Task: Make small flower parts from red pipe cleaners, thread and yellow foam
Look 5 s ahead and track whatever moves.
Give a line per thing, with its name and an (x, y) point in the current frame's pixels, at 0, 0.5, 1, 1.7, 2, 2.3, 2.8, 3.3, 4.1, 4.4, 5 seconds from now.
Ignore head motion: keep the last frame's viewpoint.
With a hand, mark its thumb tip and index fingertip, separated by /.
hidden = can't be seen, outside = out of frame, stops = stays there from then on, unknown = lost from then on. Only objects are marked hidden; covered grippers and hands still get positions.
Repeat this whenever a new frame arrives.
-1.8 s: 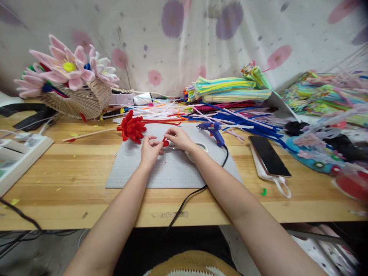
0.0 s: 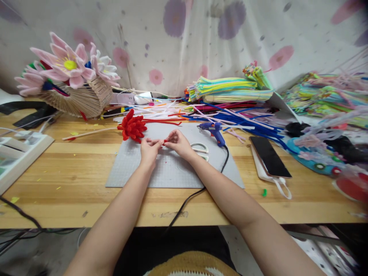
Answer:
small red pipe cleaner coil: (164, 143) (164, 144) (164, 143) (164, 146) (166, 147) (166, 147) (166, 146) (162, 142) (154, 143) stops
white-handled scissors: (194, 150) (194, 150) (194, 150) (194, 150) (194, 150) (194, 150) (194, 150) (194, 150) (184, 143) (171, 129) (172, 128)
left hand: (164, 140)/(151, 140) (165, 141)/(154, 140) (161, 137)/(156, 139) (165, 144)/(156, 141) (167, 144)/(155, 141) (166, 145)/(155, 144) (167, 144)/(154, 141) (165, 142)/(153, 140) (156, 139)/(143, 141) (156, 140)/(143, 141) (160, 143)/(146, 141)
right hand: (164, 144)/(170, 137) (165, 145)/(171, 137) (167, 145)/(175, 138) (166, 147)/(173, 140) (165, 147)/(173, 139) (166, 147)/(175, 139) (165, 147)/(173, 140) (166, 145)/(170, 139) (191, 145)/(191, 141) (179, 132)/(180, 128) (176, 136)/(180, 142)

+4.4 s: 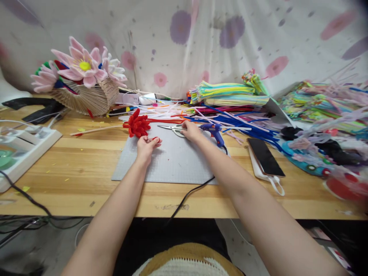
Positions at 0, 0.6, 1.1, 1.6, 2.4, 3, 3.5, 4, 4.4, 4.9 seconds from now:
small red pipe cleaner coil: (159, 140) (160, 141) (166, 141) (169, 140) (170, 142) (170, 144) stops
left hand: (160, 138)/(147, 139) (163, 141)/(150, 139) (169, 142)/(159, 140) (169, 139)/(165, 136) (166, 136)/(160, 136) (170, 141)/(164, 138) (171, 142)/(159, 139) (164, 136)/(158, 140) (159, 136)/(157, 141) (160, 138)/(157, 141)
right hand: (181, 132)/(182, 128) (178, 135)/(182, 141) (174, 140)/(175, 138) (170, 143)/(176, 136) (172, 142)/(181, 136) (172, 143)/(179, 137) (171, 143)/(180, 137) (172, 144)/(179, 140) (173, 145)/(178, 141) (176, 141)/(178, 143)

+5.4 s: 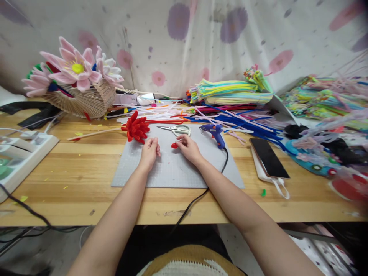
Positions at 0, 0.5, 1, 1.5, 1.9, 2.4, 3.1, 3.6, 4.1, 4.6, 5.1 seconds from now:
left hand: (160, 138)/(157, 144) (173, 144)/(165, 142) (174, 145)/(166, 142) (173, 144)/(166, 140) (170, 143)/(162, 140) (173, 145)/(164, 140) (171, 146)/(163, 139) (170, 143)/(162, 135) stops

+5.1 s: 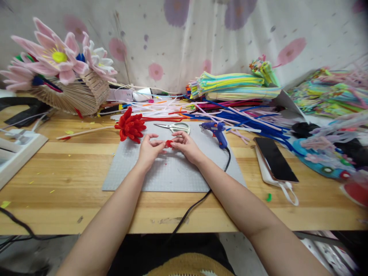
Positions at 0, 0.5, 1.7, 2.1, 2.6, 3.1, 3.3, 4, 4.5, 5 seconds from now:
small red pipe cleaner coil: (168, 143) (171, 144) (170, 146) (169, 146) (170, 146) (176, 154) (176, 154) (171, 144) (171, 142) (173, 141)
left hand: (168, 143)/(157, 137) (166, 145)/(161, 136) (170, 146)/(162, 137) (170, 145)/(163, 134) (169, 144)/(160, 133) (168, 145)/(161, 132) (177, 159)/(178, 140) (172, 141)/(168, 136) (172, 143)/(163, 136) (170, 143)/(161, 134)
right hand: (170, 144)/(174, 136) (172, 144)/(175, 134) (170, 146)/(172, 137) (171, 145)/(172, 137) (171, 144)/(173, 135) (178, 138)/(179, 134) (182, 136)/(183, 133) (172, 143)/(175, 136) stops

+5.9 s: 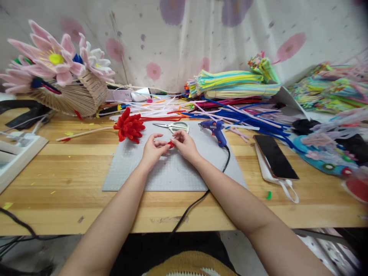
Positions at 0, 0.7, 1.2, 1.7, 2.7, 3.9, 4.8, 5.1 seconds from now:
small red pipe cleaner coil: (171, 144) (166, 140) (167, 141) (165, 139) (169, 142) (146, 133) stops
long red pipe cleaner: (161, 119) (161, 119) (161, 119) (161, 119) (161, 119) (161, 119) (154, 113) (156, 103)
short red pipe cleaner piece: (173, 120) (173, 120) (173, 120) (173, 120) (173, 120) (170, 110) (152, 130) (152, 130)
left hand: (172, 145)/(163, 137) (168, 142)/(157, 136) (169, 142)/(158, 137) (166, 141)/(157, 136) (168, 141)/(158, 137) (158, 139)/(155, 143) unknown
right hand: (170, 140)/(173, 137) (183, 131)/(187, 131) (173, 137)/(178, 134) (179, 134)/(182, 132) (171, 141)/(175, 135) (179, 109)/(176, 108) (173, 113)/(170, 111) (179, 104)/(176, 103)

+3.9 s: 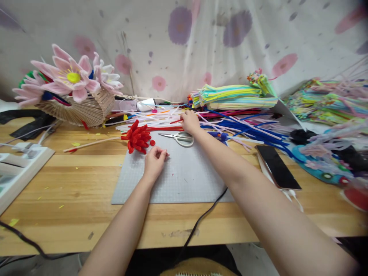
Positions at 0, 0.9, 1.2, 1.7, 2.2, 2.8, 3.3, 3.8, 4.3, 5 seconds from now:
long red pipe cleaner: (164, 129) (160, 123) (163, 115) (203, 121) (199, 119) (221, 140) (173, 118) (196, 133) (186, 124) (196, 137)
short red pipe cleaner piece: (177, 121) (159, 140) stops
right hand: (184, 120)/(181, 119) (179, 124)/(175, 121) (185, 116)/(182, 115) (172, 148)/(176, 146) (174, 152)/(176, 148) (172, 148)/(177, 147) (174, 154)/(173, 149) (175, 147)/(177, 144) (172, 154)/(174, 147) (174, 147)/(181, 144)

